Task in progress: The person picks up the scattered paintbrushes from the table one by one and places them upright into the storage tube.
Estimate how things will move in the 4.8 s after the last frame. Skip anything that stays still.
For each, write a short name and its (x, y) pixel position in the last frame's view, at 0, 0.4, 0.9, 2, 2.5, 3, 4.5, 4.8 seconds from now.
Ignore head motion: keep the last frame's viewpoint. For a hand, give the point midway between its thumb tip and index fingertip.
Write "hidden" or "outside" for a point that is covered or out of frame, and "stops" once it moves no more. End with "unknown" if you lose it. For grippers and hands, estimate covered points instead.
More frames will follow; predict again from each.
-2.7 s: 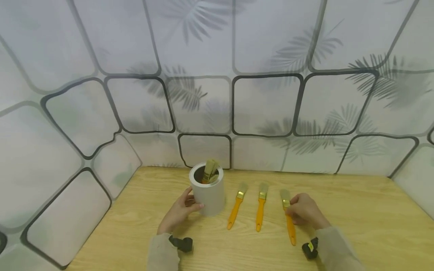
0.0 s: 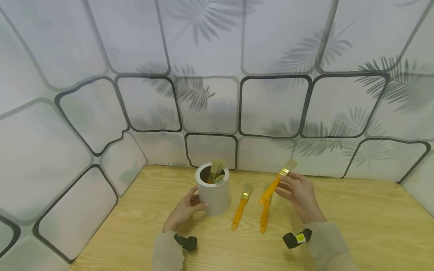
orange-handled paintbrush: (277, 181) (271, 174) (262, 166) (236, 163) hidden hidden hidden hidden
right hand: (282, 174) (278, 167) (270, 160) (243, 159) (236, 165) (263, 174) (271, 196) (265, 202)

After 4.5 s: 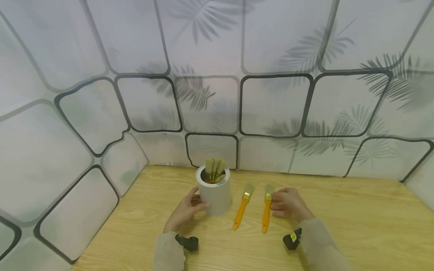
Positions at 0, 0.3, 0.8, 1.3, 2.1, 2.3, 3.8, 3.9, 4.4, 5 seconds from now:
orange-handled paintbrush: (267, 208) (267, 207) (265, 209) (268, 207) (270, 196) (269, 193) (256, 161) (255, 161) (239, 163) (221, 173)
right hand: (272, 196) (267, 202) (266, 205) (268, 201) (273, 189) (273, 186) (258, 159) (256, 159) (244, 161) (239, 168)

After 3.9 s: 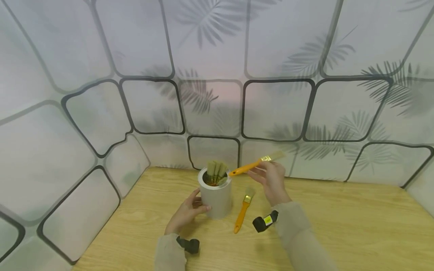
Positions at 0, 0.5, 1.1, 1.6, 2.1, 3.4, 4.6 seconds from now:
orange-handled paintbrush: (256, 163) (241, 166) (223, 176) (223, 176) hidden hidden hidden
right hand: (258, 162) (246, 164) (241, 171) (238, 173) (238, 171) (258, 196) (246, 208)

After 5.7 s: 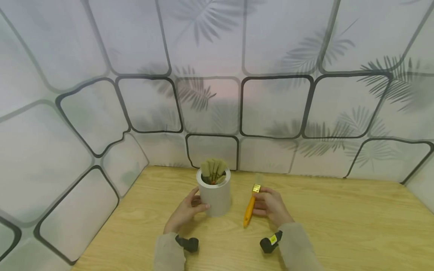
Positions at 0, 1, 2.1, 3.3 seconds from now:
orange-handled paintbrush: (253, 199) (259, 172) (238, 163) hidden
right hand: (254, 193) (263, 167) (246, 163) unknown

